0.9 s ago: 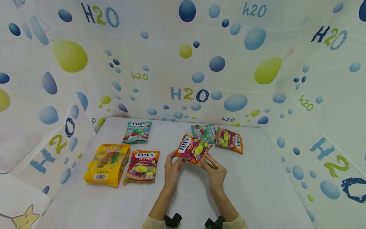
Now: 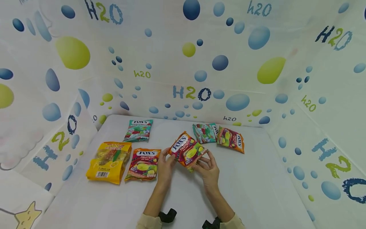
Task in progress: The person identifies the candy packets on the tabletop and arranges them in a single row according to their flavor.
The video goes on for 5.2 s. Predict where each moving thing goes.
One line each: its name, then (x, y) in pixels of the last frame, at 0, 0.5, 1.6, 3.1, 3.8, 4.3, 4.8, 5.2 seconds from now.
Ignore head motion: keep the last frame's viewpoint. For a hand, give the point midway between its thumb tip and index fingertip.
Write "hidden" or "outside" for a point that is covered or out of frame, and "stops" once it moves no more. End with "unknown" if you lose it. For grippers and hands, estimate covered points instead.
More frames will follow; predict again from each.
orange and purple Fox's Fruits candy packet: (188, 151) (182, 154) (171, 157) (170, 162) (170, 163) (171, 164) stops
left hand: (167, 151) (161, 150) (156, 146) (158, 150) stops
right hand: (197, 157) (193, 158) (180, 164) (178, 169) (177, 170) (178, 171) (182, 168) (186, 164)

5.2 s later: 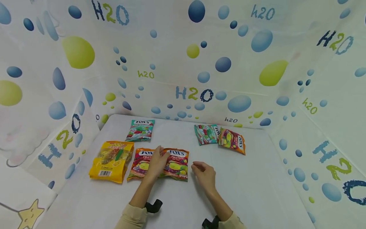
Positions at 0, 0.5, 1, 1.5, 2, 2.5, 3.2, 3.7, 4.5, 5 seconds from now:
left hand: (160, 148) (167, 147) (174, 147) (178, 147) (181, 147) (185, 148) (191, 148) (196, 148) (203, 148) (208, 144)
right hand: (188, 164) (195, 162) (200, 160) (205, 160) (210, 159) (214, 157) (223, 154) (225, 154) (231, 154) (238, 154)

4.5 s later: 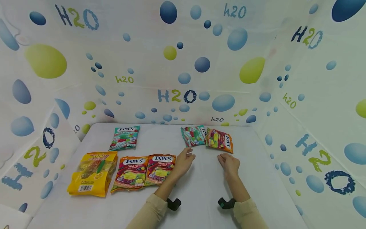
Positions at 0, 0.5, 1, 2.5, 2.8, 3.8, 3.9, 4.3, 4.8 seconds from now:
orange and purple Fox's Fruits candy packet: (220, 140) (220, 140) (220, 140) (220, 139) (220, 139) (225, 134) (224, 135) (220, 135) (211, 142)
left hand: (189, 150) (194, 146) (198, 146) (203, 141) (203, 141) (204, 135) (204, 134) (198, 136) (191, 146)
right hand: (219, 154) (226, 154) (226, 152) (223, 147) (223, 145) (230, 141) (230, 140) (227, 139) (219, 142)

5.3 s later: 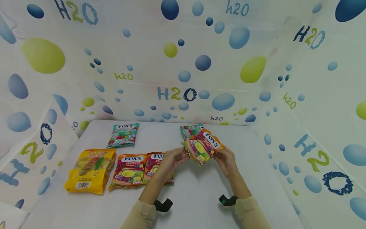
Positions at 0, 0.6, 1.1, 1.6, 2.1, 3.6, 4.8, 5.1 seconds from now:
orange and purple Fox's Fruits candy packet: (204, 146) (200, 153) (197, 155) (194, 158) (191, 162) (188, 169) stops
left hand: (180, 148) (176, 156) (176, 162) (175, 168) (174, 176) (171, 183) (168, 179) (171, 177)
right hand: (212, 146) (209, 148) (207, 148) (202, 150) (197, 152) (193, 160) (197, 156) (198, 154)

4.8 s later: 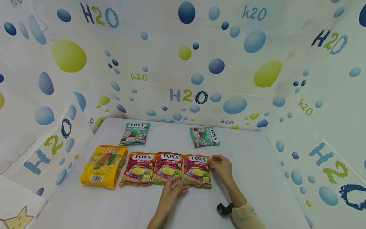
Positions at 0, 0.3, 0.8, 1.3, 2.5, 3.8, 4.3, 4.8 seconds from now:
left hand: (177, 179) (180, 177) (183, 171) (180, 163) (181, 152) (186, 148) (188, 144) (188, 142)
right hand: (206, 158) (207, 157) (208, 155) (210, 153) (211, 150) (212, 145) stops

